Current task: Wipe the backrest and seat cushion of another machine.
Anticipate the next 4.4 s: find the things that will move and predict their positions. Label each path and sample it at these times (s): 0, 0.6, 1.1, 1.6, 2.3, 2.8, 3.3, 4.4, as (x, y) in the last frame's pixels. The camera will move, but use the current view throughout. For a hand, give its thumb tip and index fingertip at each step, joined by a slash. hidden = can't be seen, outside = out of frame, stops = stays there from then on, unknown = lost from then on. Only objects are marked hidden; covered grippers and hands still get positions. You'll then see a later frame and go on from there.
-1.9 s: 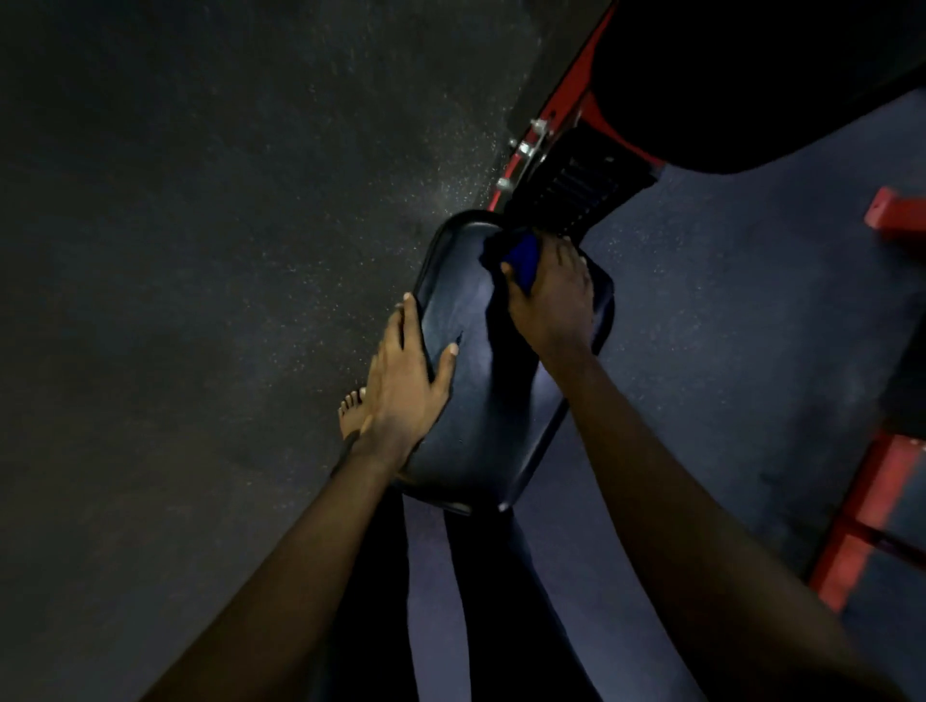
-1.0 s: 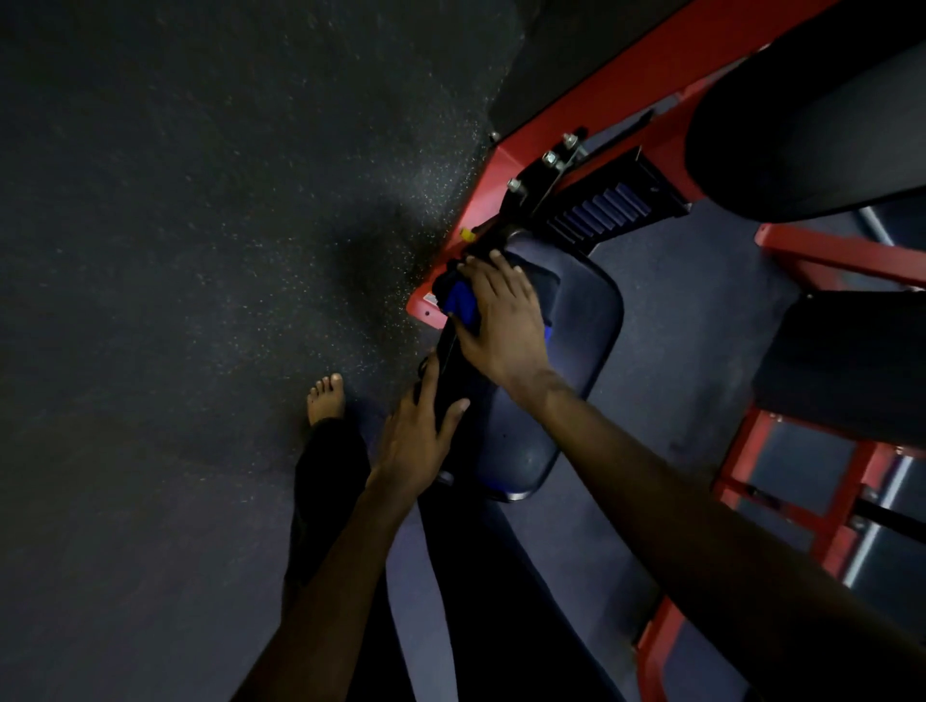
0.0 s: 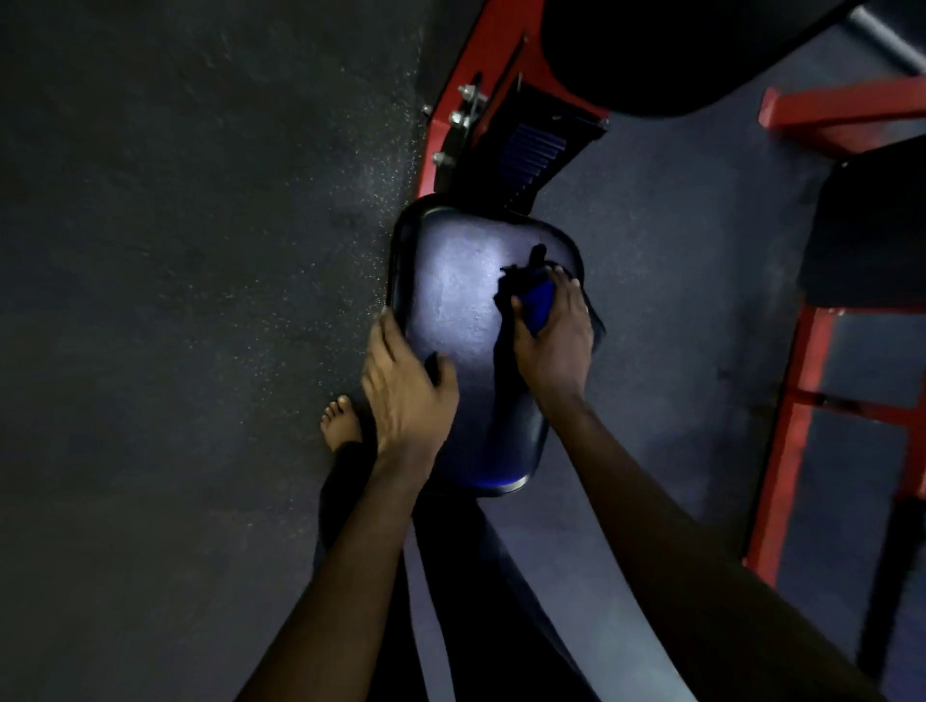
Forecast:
blue and dark gray cleaning cloth: (540, 300) (542, 371) (547, 386) (549, 391) (526, 431) (499, 390) (464, 345) (450, 351)
left hand: (442, 354)/(385, 313) (460, 310)/(398, 271) (461, 312)/(401, 271) (464, 311)/(404, 273) (436, 383)/(393, 337) (425, 434)/(384, 394) (414, 444)/(366, 412) (406, 476)/(372, 443)
right hand: (517, 301)/(554, 273) (533, 363)/(570, 341) (540, 384)/(569, 362) (545, 389)/(573, 367) (508, 419)/(545, 391) (467, 402)/(491, 347) (433, 358)/(448, 303) (430, 365)/(448, 317)

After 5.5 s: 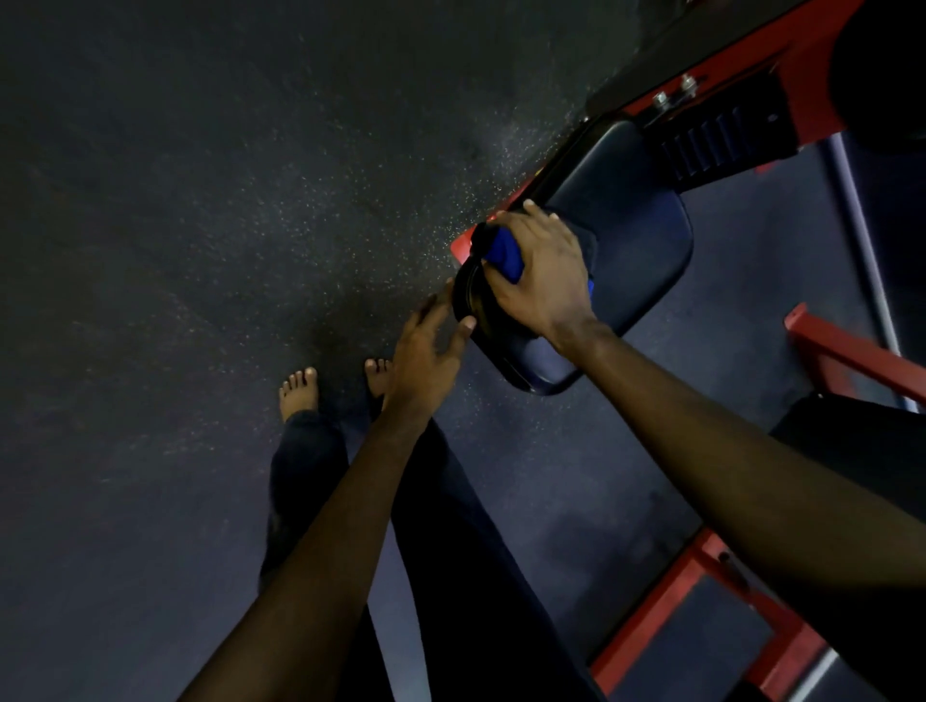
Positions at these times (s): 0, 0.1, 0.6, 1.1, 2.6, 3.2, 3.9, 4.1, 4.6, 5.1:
blue and dark gray cleaning cloth: (521, 258) (524, 258) (593, 302) (595, 350) (532, 376) (560, 343) (536, 293) (523, 308) (558, 372) (506, 366)
left hand: (471, 317)/(452, 284) (475, 316)/(453, 281) (473, 312)/(470, 255) (476, 310)/(475, 250) (455, 290)/(456, 263) (477, 299)/(467, 255) (429, 298)/(460, 261) (445, 291)/(465, 260) (482, 301)/(478, 268) (477, 295)/(472, 262)
right hand: (492, 266)/(501, 220) (503, 261)/(521, 219) (574, 294)/(600, 284) (598, 329)/(616, 338) (508, 389)/(535, 338) (550, 324)/(587, 309) (514, 276)/(548, 250) (498, 312)/(529, 265) (554, 367)/(592, 369) (488, 389)/(514, 340)

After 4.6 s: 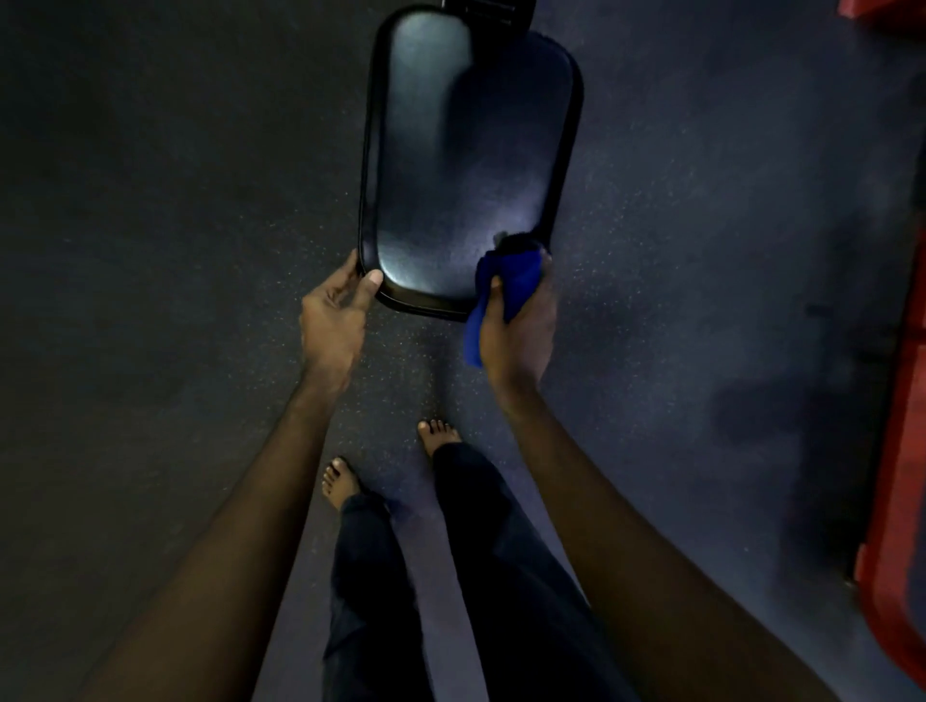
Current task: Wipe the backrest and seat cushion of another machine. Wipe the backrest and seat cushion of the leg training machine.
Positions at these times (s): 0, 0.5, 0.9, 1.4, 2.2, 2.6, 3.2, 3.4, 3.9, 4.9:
blue and dark gray cleaning cloth: (506, 285) (452, 316) (491, 325) (224, 429) hidden hidden hidden hidden hidden hidden
left hand: (380, 280)/(364, 255) (375, 278)/(359, 254) (330, 289)/(296, 248) outside unknown
right hand: (494, 284)/(540, 257) (457, 346)/(438, 290) (487, 318)/(488, 283) (195, 406)/(111, 256) unknown

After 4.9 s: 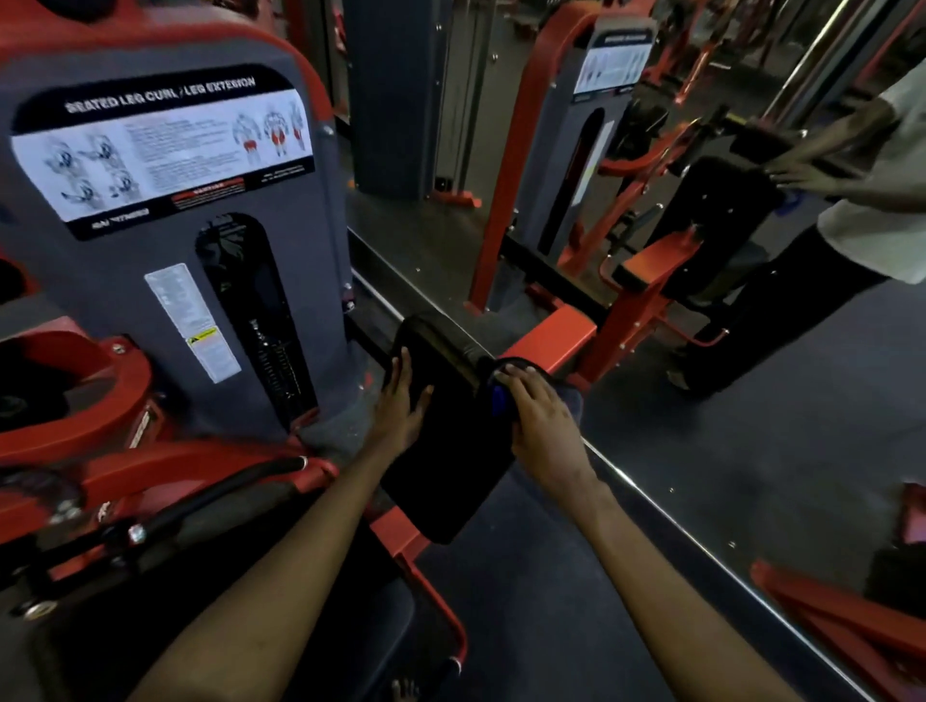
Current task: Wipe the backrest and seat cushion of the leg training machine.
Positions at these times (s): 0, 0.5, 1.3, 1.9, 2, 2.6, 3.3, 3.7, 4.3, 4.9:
blue and dark gray cleaning cloth: (518, 395) (510, 404) (454, 359) (427, 335) (418, 335) (399, 362) (418, 377) (401, 415) (394, 448) (404, 493)
left hand: (433, 384)/(403, 351) (429, 385)/(397, 362) (425, 407)/(391, 375) (424, 419)/(386, 386) (424, 420)/(387, 388) (409, 458)/(379, 426) (415, 490)/(387, 457) (377, 510)/(360, 490) (318, 570)/(301, 520) (317, 570)/(301, 520)
right hand: (521, 430)/(506, 378) (506, 430)/(494, 379) (436, 360)/(438, 320) (417, 346)/(422, 309) (415, 348)/(415, 309) (392, 370)/(387, 353) (395, 400)/(386, 374) (398, 438)/(380, 417) (371, 469)/(380, 460) (399, 510)/(393, 497)

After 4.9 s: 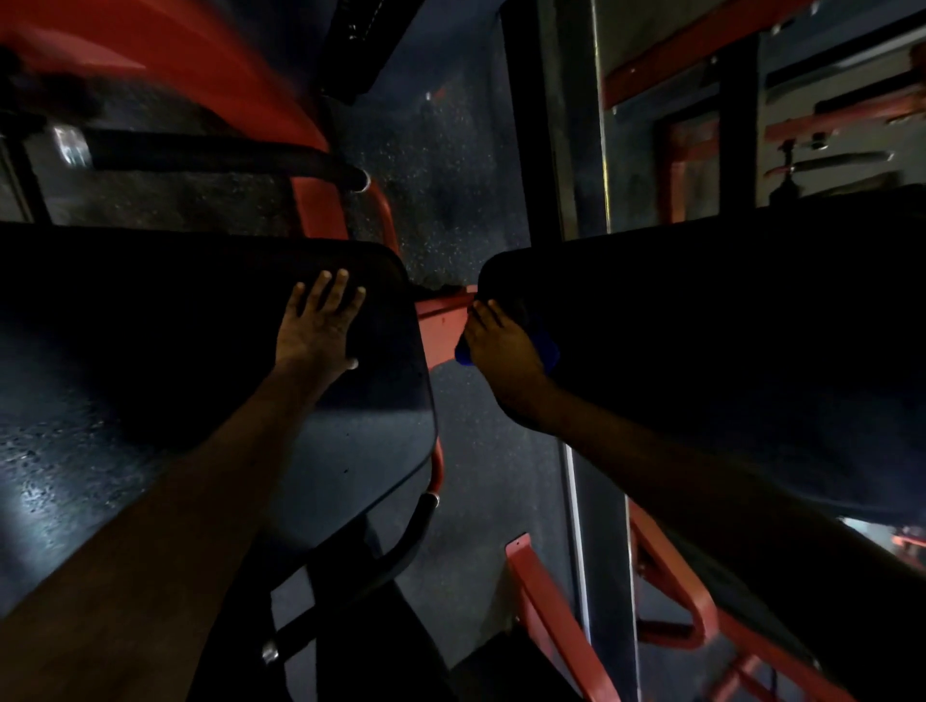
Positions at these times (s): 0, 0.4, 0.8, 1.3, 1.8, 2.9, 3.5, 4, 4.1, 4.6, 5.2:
blue and dark gray cleaning cloth: (506, 342) (501, 369) (543, 401) (718, 391) (851, 418) (713, 465) (640, 444) (614, 488) (632, 494) (658, 439) (619, 416)
left hand: (352, 361)/(353, 284) (354, 359)/(353, 284) (391, 341)/(388, 287) (581, 327)/(573, 249) (638, 290)/(685, 216) (680, 363)/(787, 276) (566, 362)/(621, 296) (460, 417)/(491, 344) (450, 434)/(474, 363) (466, 443)/(464, 382) (481, 423)/(468, 374)
right hand: (491, 360)/(486, 333) (482, 374)/(473, 342) (528, 410)/(516, 387) (683, 415)/(679, 351) (818, 431)/(872, 362) (670, 449)/(758, 486) (643, 432)/(689, 469) (596, 513)/(643, 449) (612, 505)/(627, 434) (621, 451)/(606, 406) (600, 452)/(576, 413)

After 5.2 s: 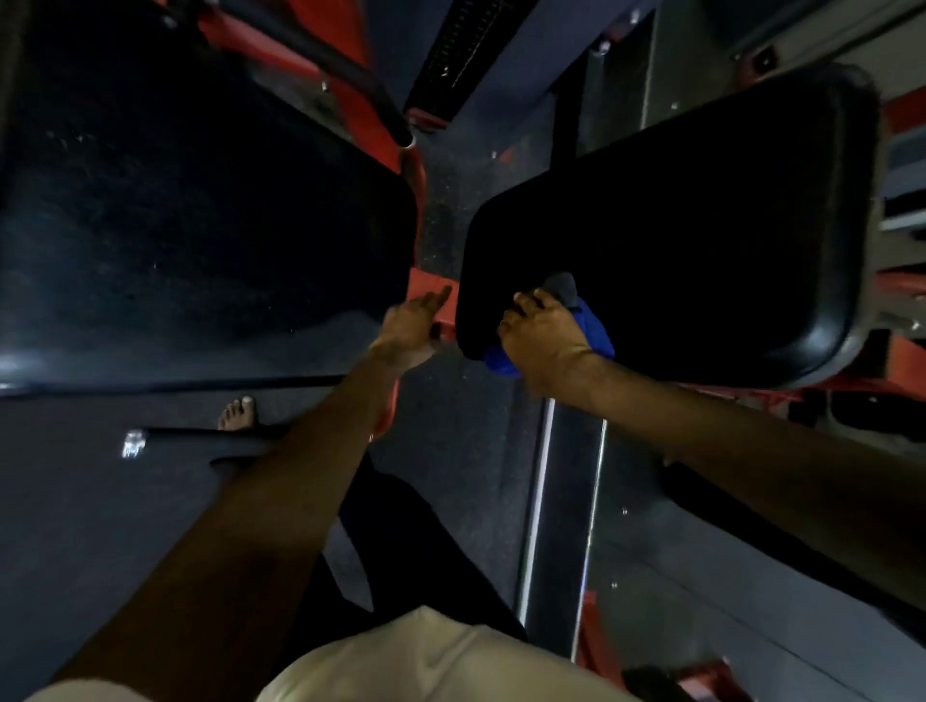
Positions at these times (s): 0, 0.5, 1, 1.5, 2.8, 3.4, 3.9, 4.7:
blue and dark gray cleaning cloth: (553, 327) (508, 340) (475, 291) (562, 240) (516, 247) (531, 229) (612, 295) (733, 176)
left hand: (430, 329)/(433, 280) (329, 338)/(329, 276) (328, 338)/(328, 277) (369, 324)/(349, 283) (498, 348)/(470, 331) (525, 331)/(486, 312) (515, 355)/(491, 327) (619, 322)/(574, 291)
right hand: (526, 357)/(514, 321) (489, 356)/(478, 335) (465, 310)/(470, 278) (559, 267)/(556, 221) (498, 267)/(500, 234) (522, 264)/(528, 220) (589, 334)/(588, 275) (708, 201)/(733, 127)

